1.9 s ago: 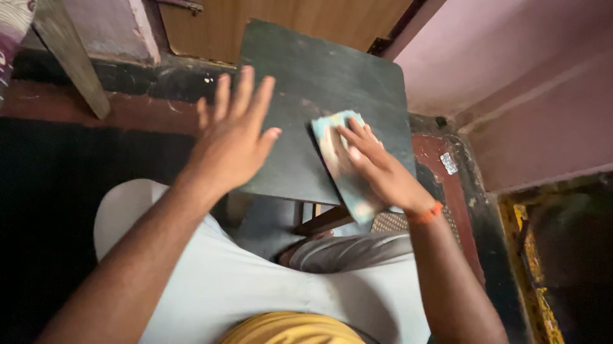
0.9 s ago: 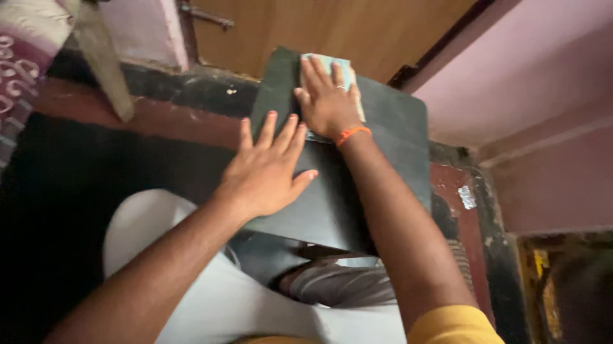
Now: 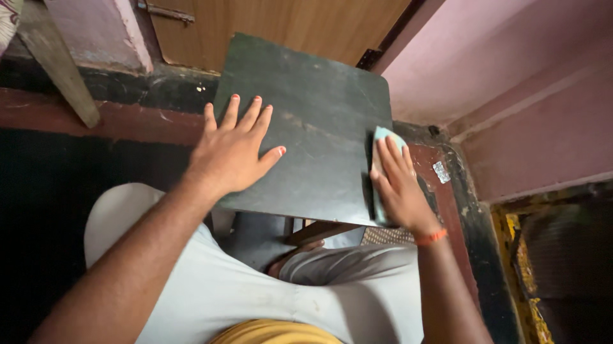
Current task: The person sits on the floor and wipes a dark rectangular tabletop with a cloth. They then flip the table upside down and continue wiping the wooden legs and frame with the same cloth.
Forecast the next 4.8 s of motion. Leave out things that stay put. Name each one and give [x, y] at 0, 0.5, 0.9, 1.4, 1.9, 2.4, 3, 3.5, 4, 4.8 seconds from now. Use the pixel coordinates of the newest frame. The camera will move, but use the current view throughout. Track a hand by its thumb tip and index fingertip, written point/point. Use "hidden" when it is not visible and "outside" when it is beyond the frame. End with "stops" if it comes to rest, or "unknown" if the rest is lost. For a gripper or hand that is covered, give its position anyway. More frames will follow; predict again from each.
light blue patterned cloth: [388, 167] [382, 201] [337, 177] [293, 168] [290, 162] [269, 87] [250, 159] [240, 142] [291, 93] [373, 153]
left hand: [281, 153]/[265, 105] [239, 156]/[225, 117] [238, 159]/[224, 120] [311, 206]/[309, 154] [303, 192]/[279, 130] [285, 88]/[266, 35] [251, 193]/[265, 131] [261, 166]/[238, 95] [310, 125]/[299, 58] [264, 131]/[243, 75]
right hand: [376, 174]/[382, 142] [331, 251]/[361, 191] [274, 238]/[299, 163] [303, 209]/[316, 155] [409, 179]/[373, 151] [390, 167]/[368, 154] [377, 182]/[359, 168] [364, 201]/[351, 179] [337, 184]/[341, 155] [315, 182]/[348, 136]

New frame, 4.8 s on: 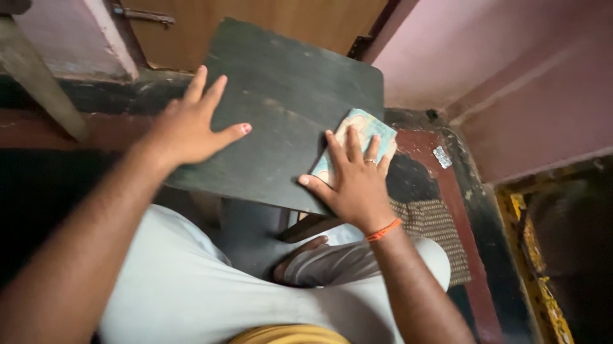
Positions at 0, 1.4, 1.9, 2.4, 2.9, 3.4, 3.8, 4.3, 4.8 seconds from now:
light blue patterned cloth: [358, 145] [360, 99] [381, 173] [379, 172] [381, 114] [384, 95] [393, 154] [382, 168] [372, 83]
left hand: [245, 133]/[219, 76] [240, 116]/[198, 64] [227, 109]/[190, 68] [214, 122]/[200, 96] [220, 132]/[204, 95] [220, 134]/[202, 100] [219, 136]/[199, 99] [220, 135]/[200, 98] [219, 135]/[195, 100]
right hand: [302, 180]/[332, 130] [350, 72]/[374, 52] [378, 151]/[385, 126] [380, 168]/[384, 140] [387, 99]/[379, 77] [399, 81]/[372, 78] [410, 140]/[386, 132] [384, 160]/[386, 131] [369, 77]/[376, 55]

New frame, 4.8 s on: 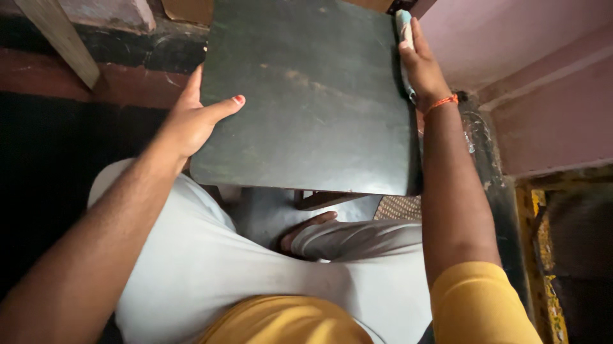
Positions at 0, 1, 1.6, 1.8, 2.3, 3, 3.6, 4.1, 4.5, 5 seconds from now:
light blue patterned cloth: [405, 53] [407, 168] [231, 137] [269, 129] [324, 141] [236, 88] [254, 141] [284, 49] [302, 81] [260, 80]
small wooden table with dark top: [306, 96] [314, 105] [305, 102] [305, 102] [305, 102] [305, 102] [305, 102] [305, 102] [305, 102] [291, 105]
left hand: [238, 103]/[213, 62] [237, 95]/[228, 70] [213, 86]/[178, 47] [246, 128]/[227, 75] [365, 156]/[358, 109] [266, 98]/[235, 38] [294, 162]/[292, 97] [329, 56]/outside [307, 144]/[283, 66] [204, 168]/[193, 130]
right hand: [403, 45]/[413, 20] [400, 198]/[406, 159] [228, 193]/[212, 123] [268, 186]/[266, 112] [409, 129]/[389, 103] [376, 142]/[375, 110] [410, 138]/[393, 118] [392, 142]/[390, 120] [394, 140]/[392, 119] [275, 97]/[281, 36]

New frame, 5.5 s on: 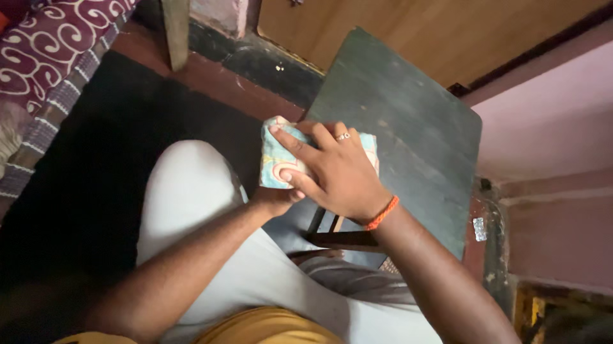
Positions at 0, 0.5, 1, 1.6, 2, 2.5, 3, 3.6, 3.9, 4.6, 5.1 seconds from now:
light blue patterned cloth: [311, 155] [335, 69] [383, 56] [456, 207] [477, 222] [389, 229] [369, 254] hidden hidden [423, 233] [377, 236]
small wooden table with dark top: [388, 143] [378, 140] [375, 138] [385, 154] [388, 163] [325, 172] [297, 169] [284, 175] [271, 172] [288, 177] [281, 173]
left hand: [308, 198]/[303, 150] [306, 194]/[307, 132] [304, 194]/[302, 132] [301, 202]/[306, 133] [340, 126]/[328, 96] [376, 208]/[357, 111] [320, 249]/[317, 203] [346, 255]/[330, 223] [341, 241]/[326, 213] [326, 250]/[316, 224] [305, 245]/[308, 220]
right hand: [289, 174]/[281, 128] [323, 66]/[334, 46] [384, 59]/[395, 35] [440, 216]/[472, 189] [453, 229]/[474, 207] [380, 233]/[391, 219] [370, 250]/[364, 241] [336, 266]/[336, 263] [338, 253]/[338, 255] [437, 229]/[425, 215] [361, 255]/[380, 228]

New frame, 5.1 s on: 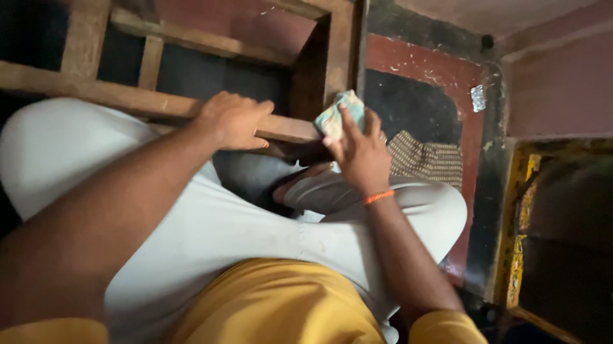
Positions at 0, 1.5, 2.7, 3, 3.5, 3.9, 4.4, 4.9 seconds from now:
light blue patterned cloth: [340, 115] [339, 111] [357, 107] [383, 94] [285, 103] [196, 105] [329, 107] [218, 101]
small wooden table with dark top: [211, 67] [210, 67] [243, 71] [274, 68] [270, 56] [279, 53] [274, 39] [262, 34]
left hand: [263, 146]/[260, 116] [255, 147]/[264, 125] [201, 140]/[200, 74] [170, 136]/[119, 62] [173, 129]/[146, 106] [179, 133]/[155, 105] [179, 122]/[134, 33] [211, 119]/[218, 84]
right hand: [327, 140]/[342, 103] [327, 132]/[352, 97] [348, 125]/[368, 92] [378, 110]/[395, 79] [285, 126]/[285, 83] [209, 128]/[189, 92] [328, 121]/[322, 100] [222, 128]/[228, 77]

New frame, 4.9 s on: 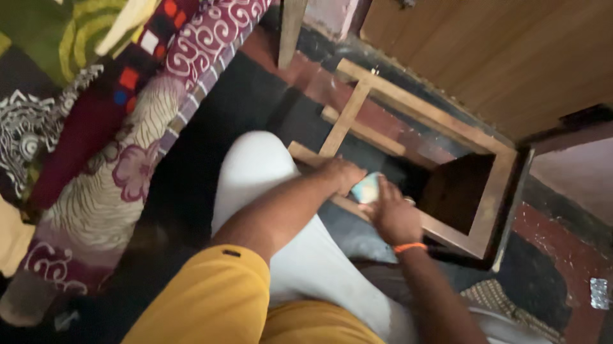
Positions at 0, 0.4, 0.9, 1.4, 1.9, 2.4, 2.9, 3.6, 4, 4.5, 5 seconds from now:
light blue patterned cloth: [367, 188] [391, 205] [431, 211] [391, 212] [376, 201] [362, 203] [408, 228] [363, 207] [365, 203] [354, 197] [338, 168]
small wooden table with dark top: [417, 158] [415, 157] [425, 173] [425, 173] [425, 173] [425, 173] [410, 177] [409, 175] [409, 175] [411, 180] [418, 186]
left hand: [345, 196]/[361, 174] [351, 207]/[363, 172] [393, 225]/[425, 184] [374, 210]/[367, 201] [378, 173]/[378, 170] [371, 224]/[390, 180] [351, 221]/[368, 195] [355, 230]/[394, 185] [355, 233]/[393, 190] [346, 217]/[365, 184] [335, 180]/[347, 156]
right hand: [360, 207]/[382, 176] [388, 225]/[401, 189] [442, 230]/[446, 211] [452, 229]/[453, 224] [368, 227]/[386, 196] [362, 221]/[373, 193] [408, 247]/[422, 221] [357, 227]/[375, 195] [387, 232]/[410, 189] [416, 252]/[438, 225] [418, 252]/[437, 232]

